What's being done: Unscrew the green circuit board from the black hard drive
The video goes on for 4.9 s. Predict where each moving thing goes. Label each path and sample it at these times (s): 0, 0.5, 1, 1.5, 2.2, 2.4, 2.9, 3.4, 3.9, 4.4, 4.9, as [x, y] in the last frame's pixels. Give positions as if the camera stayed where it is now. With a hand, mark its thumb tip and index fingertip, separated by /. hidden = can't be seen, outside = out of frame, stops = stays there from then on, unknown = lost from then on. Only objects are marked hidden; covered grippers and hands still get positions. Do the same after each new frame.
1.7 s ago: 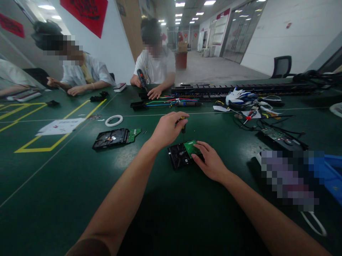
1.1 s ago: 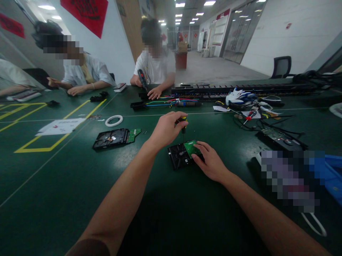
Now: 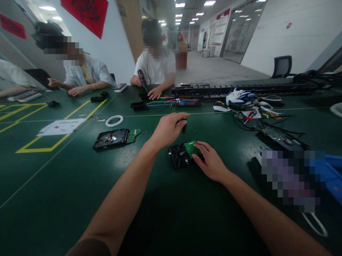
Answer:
left hand: [185, 121]/[191, 115] [189, 123]/[188, 119] [191, 124]/[192, 119] [189, 123]/[192, 117] [185, 122]/[192, 114] [185, 122]/[192, 117] [190, 124]/[189, 120] [186, 123]/[189, 118] [186, 121]/[192, 117] stops

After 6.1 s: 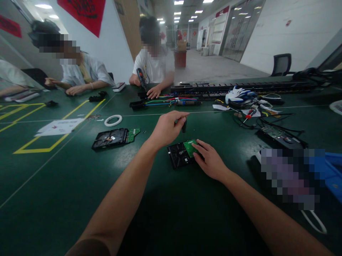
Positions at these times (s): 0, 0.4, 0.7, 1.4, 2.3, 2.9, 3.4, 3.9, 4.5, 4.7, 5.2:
left hand: [184, 119]/[191, 115] [185, 119]/[190, 116] [188, 121]/[190, 117] [187, 120]/[187, 117] [191, 122]/[184, 120] [186, 118]/[191, 117] [189, 121]/[190, 119] [189, 121]/[192, 119] [193, 125]/[191, 123] [193, 125]/[188, 122] [187, 116]/[192, 119]

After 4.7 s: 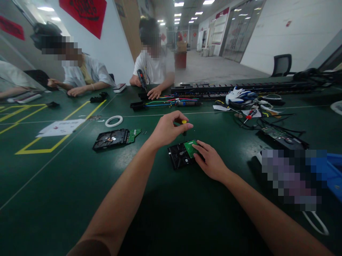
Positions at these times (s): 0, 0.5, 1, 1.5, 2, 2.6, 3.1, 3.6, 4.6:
left hand: [193, 125]/[188, 123] [187, 117]/[192, 119] [188, 119]/[190, 120] [188, 119]/[185, 122] [191, 121]/[192, 118] [186, 118]/[192, 120] [190, 121]/[192, 122] stops

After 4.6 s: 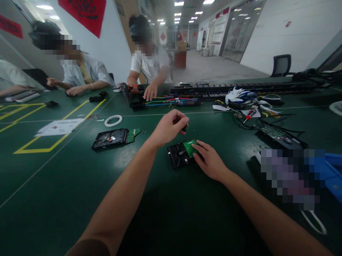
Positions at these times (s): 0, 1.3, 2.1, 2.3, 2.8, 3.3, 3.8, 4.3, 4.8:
left hand: [189, 119]/[187, 120] [184, 117]/[190, 116] [188, 120]/[189, 117] [185, 119]/[191, 114] [191, 123]/[188, 121] [185, 122]/[191, 116] [188, 123]/[191, 119] [184, 122]/[192, 116] [191, 125]/[190, 121]

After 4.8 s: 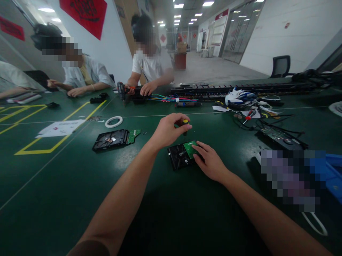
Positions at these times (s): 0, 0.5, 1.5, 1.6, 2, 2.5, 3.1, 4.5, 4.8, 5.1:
left hand: [191, 126]/[190, 121] [185, 124]/[193, 118] [188, 125]/[192, 120] [190, 125]/[191, 121] [186, 125]/[192, 116] [189, 125]/[192, 120] [187, 125]/[192, 120] [190, 125]/[189, 117] [188, 122]/[190, 115] [186, 124]/[192, 114]

